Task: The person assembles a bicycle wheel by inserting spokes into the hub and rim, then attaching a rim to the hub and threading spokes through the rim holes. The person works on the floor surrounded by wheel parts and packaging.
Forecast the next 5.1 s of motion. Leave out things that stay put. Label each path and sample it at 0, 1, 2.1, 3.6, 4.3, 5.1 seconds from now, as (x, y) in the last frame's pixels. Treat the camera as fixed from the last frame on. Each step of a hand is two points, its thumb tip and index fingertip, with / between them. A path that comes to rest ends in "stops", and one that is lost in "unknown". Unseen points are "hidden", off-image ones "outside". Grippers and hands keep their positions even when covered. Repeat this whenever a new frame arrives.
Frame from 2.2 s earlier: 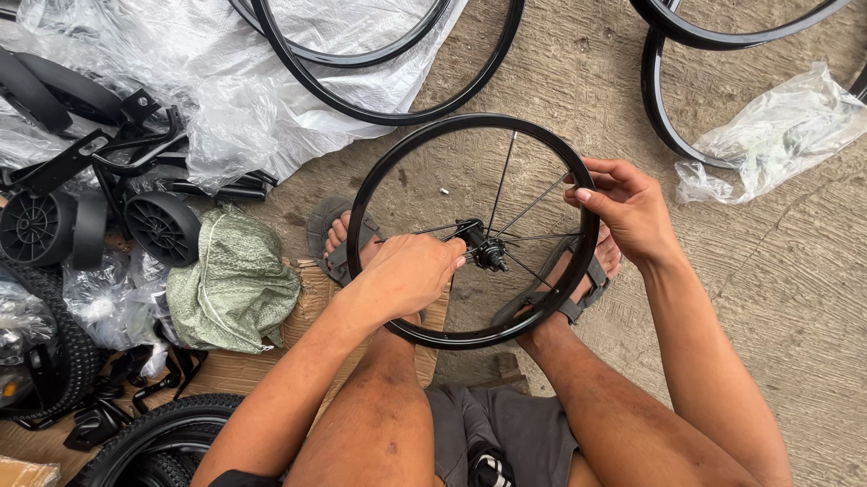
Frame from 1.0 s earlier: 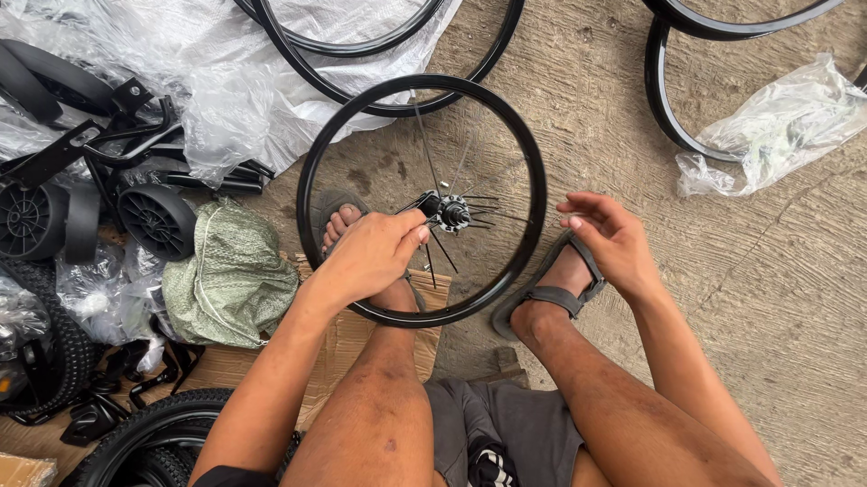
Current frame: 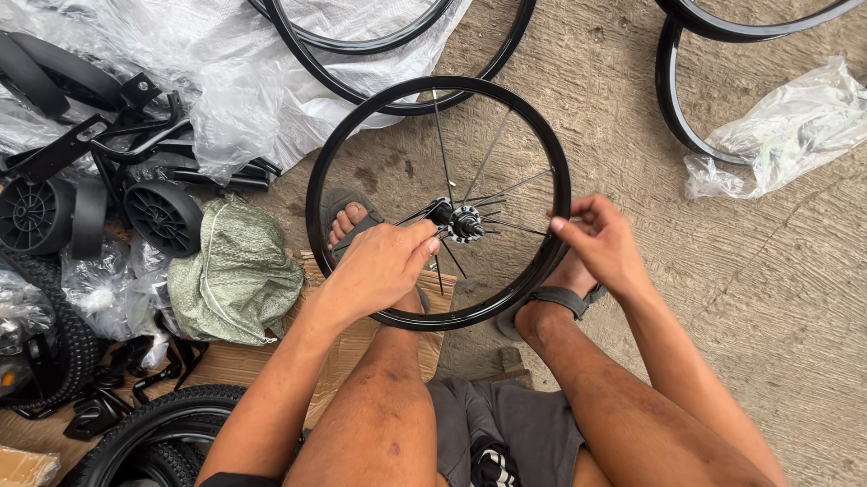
left hand: (435, 240)/(428, 242) (440, 247)/(431, 246) (439, 241)/(430, 239) (411, 230)/(404, 233) (417, 251)/(406, 252) (409, 233)/(404, 228)
right hand: (556, 225)/(564, 216) (542, 228)/(554, 205) (551, 187)/(559, 164) (553, 188)/(556, 165) (499, 114)/(491, 75) (522, 122)/(525, 97)

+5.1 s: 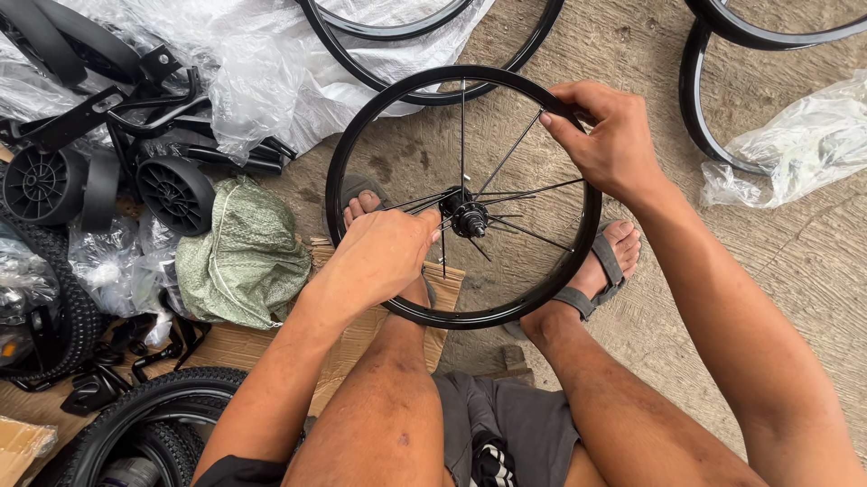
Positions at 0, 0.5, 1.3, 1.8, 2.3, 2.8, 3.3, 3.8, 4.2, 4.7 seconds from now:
partly laced black bicycle wheel: (463, 198) (421, 188) (494, 211) (500, 221) (505, 223) (501, 225) (506, 225) (505, 231) (494, 234) (492, 234)
left hand: (424, 224)/(419, 219) (413, 235)/(407, 233) (350, 175)/(338, 153) (465, 279)/(455, 255) (471, 250)/(486, 240) (495, 173)/(511, 187) (444, 152)/(433, 139) (439, 174)/(430, 153) (457, 213)/(441, 191) (480, 194)/(495, 197)
right hand: (546, 117)/(550, 92) (509, 181)/(489, 137) (493, 243)/(489, 234) (500, 228)/(501, 218) (510, 213)/(511, 207) (512, 209)/(517, 203) (505, 231)/(510, 225) (495, 232)/(492, 213) (495, 217)/(492, 209) (482, 217)/(480, 207)

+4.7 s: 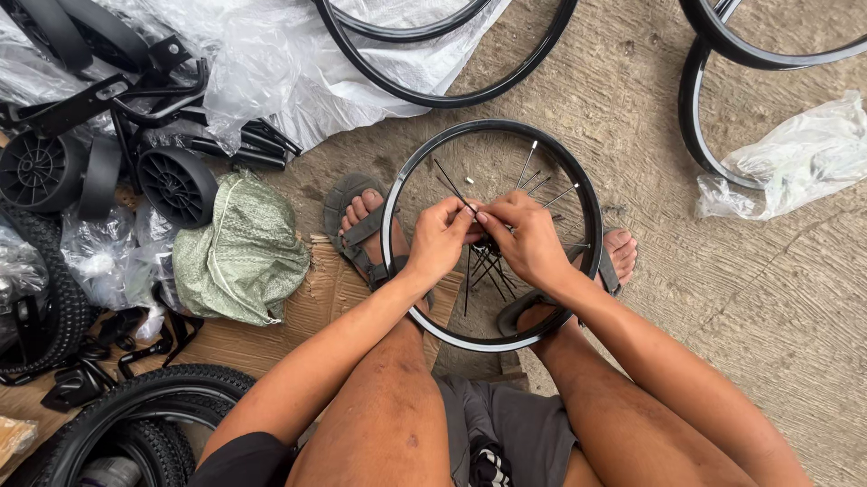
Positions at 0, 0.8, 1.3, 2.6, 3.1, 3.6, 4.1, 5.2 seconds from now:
partly laced black bicycle wheel: (492, 235) (488, 226) (487, 226) (487, 227) (488, 229) (477, 217) stops
left hand: (481, 195)/(495, 198) (478, 177)/(482, 187) (478, 174)/(474, 188) (496, 188)/(477, 189) (497, 190)/(478, 191) (480, 182)/(460, 183) stops
right hand: (481, 218)/(480, 208) (481, 190)/(485, 179) (479, 189)/(482, 176) (483, 182)/(483, 166) (550, 126)/(541, 113) (580, 222)/(579, 212) (572, 240)/(571, 238) (575, 240)/(588, 214)

